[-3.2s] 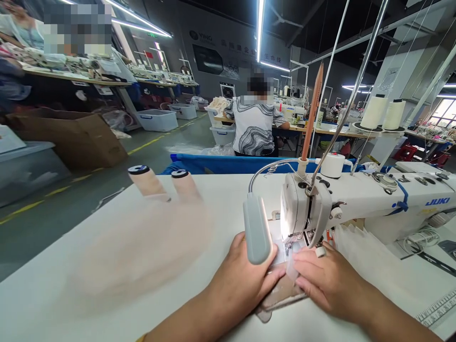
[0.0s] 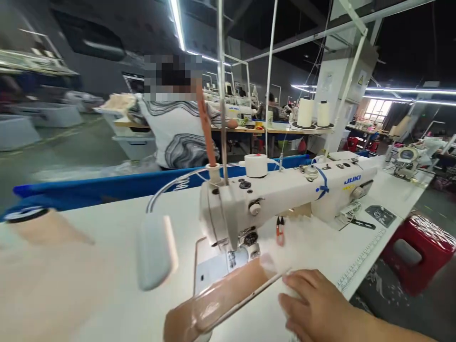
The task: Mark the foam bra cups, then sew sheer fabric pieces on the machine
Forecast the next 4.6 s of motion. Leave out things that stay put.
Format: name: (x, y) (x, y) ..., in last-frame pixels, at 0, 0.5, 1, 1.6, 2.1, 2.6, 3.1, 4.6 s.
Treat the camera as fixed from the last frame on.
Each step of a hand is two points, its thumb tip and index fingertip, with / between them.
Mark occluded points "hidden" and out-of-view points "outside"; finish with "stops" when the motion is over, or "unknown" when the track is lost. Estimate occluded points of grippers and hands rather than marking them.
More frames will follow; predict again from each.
sheer white fabric piece: (285, 290) (247, 324) (232, 332) (233, 322) (233, 322) (234, 321) (235, 323) (236, 328)
right hand: (281, 321)/(277, 310) (257, 332)/(249, 314) (259, 291)/(260, 305) (255, 293)/(253, 293) (236, 300)/(238, 297) (233, 297)/(236, 294) (232, 295)/(236, 295) (238, 295)/(242, 296)

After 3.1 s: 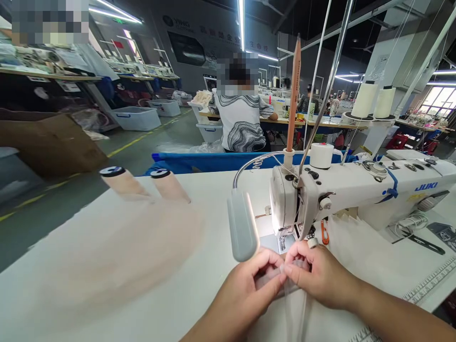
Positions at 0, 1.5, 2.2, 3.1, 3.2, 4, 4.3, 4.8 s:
sheer white fabric piece: (289, 299) (290, 304) (292, 295) (289, 280) (285, 282) (288, 258) (290, 261) (286, 278)
left hand: (285, 270)/(280, 282) (288, 273)/(275, 295) (273, 268)/(284, 280) (271, 282)/(287, 270) (269, 308)/(287, 282) (280, 262)/(279, 273) (282, 262)/(278, 284) (277, 281)/(287, 294)
right hand: (287, 273)/(290, 273) (290, 274)/(294, 277) (295, 263)/(286, 270) (297, 259)/(293, 266) (291, 295)/(288, 278) (298, 244)/(303, 263) (300, 248)/(310, 266) (293, 281)/(311, 289)

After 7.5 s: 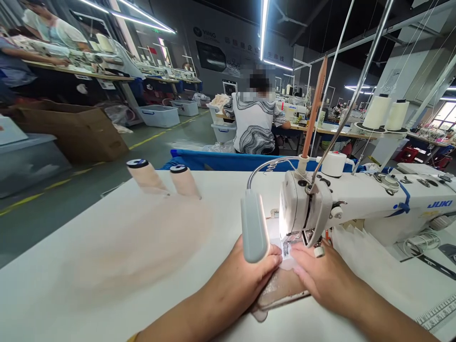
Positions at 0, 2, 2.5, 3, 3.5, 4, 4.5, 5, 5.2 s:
sheer white fabric piece: (287, 259) (288, 276) (286, 271) (285, 253) (281, 253) (263, 284) (264, 295) (281, 288) (280, 284)
right hand: (299, 268)/(291, 262) (304, 278)/(293, 287) (303, 281)/(296, 294) (308, 268)/(292, 267) (307, 266)/(289, 261) (275, 314)/(256, 314) outside (289, 278)/(294, 292) (289, 278)/(303, 295)

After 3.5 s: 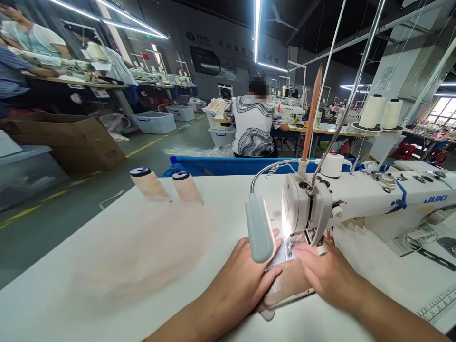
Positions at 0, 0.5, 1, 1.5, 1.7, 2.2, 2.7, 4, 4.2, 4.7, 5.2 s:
sheer white fabric piece: (284, 253) (269, 283) (270, 293) (286, 286) (285, 282) (287, 285) (288, 286) (289, 291) stops
left hand: (273, 264)/(281, 246) (254, 266)/(253, 278) (254, 260)/(255, 272) (277, 279)/(282, 278) (273, 274)/(283, 267) (279, 263)/(280, 281) (273, 277)/(291, 270) (271, 277)/(295, 265) (268, 273)/(292, 265) (267, 274)/(287, 264) (266, 269)/(285, 271)
right hand: (310, 264)/(293, 260) (281, 311)/(264, 313) outside (294, 277)/(299, 290) (294, 276)/(308, 291) (293, 280)/(299, 286) (294, 278)/(307, 293) (296, 279)/(312, 294) (295, 278)/(311, 292) (296, 279)/(312, 293) (295, 281)/(301, 287)

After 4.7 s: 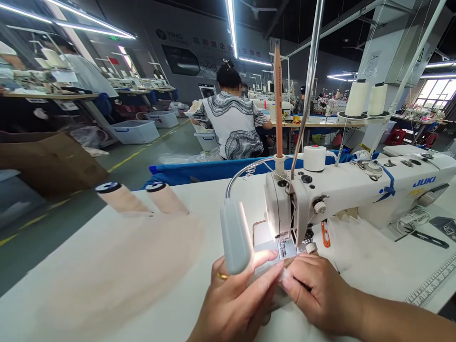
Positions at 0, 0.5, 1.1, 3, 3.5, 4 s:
sheer white fabric piece: (282, 293) (281, 293) (283, 292) (283, 298) (301, 323) (300, 303)
left hand: (259, 279)/(279, 266) (256, 275)/(277, 274) (256, 276)/(276, 277) (263, 277)/(277, 284) (287, 294)/(282, 319) (278, 277)/(286, 294)
right hand: (289, 280)/(307, 293) (288, 282)/(295, 288) (289, 281)/(289, 279) (294, 280)/(285, 283) (307, 298)/(310, 306) (298, 266)/(301, 271)

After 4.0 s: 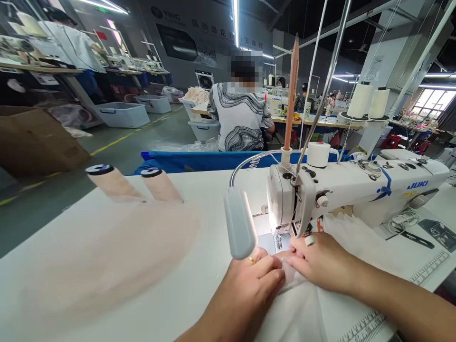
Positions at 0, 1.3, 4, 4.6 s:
sheer white fabric piece: (294, 294) (288, 267) (282, 267) (280, 257)
left hand: (274, 268)/(280, 286) (273, 269)/(283, 256) (269, 268)/(279, 278) (271, 260)/(278, 267)
right hand: (293, 259)/(296, 264) (297, 250)/(287, 253) (283, 297)/(291, 287) (283, 280)/(287, 277)

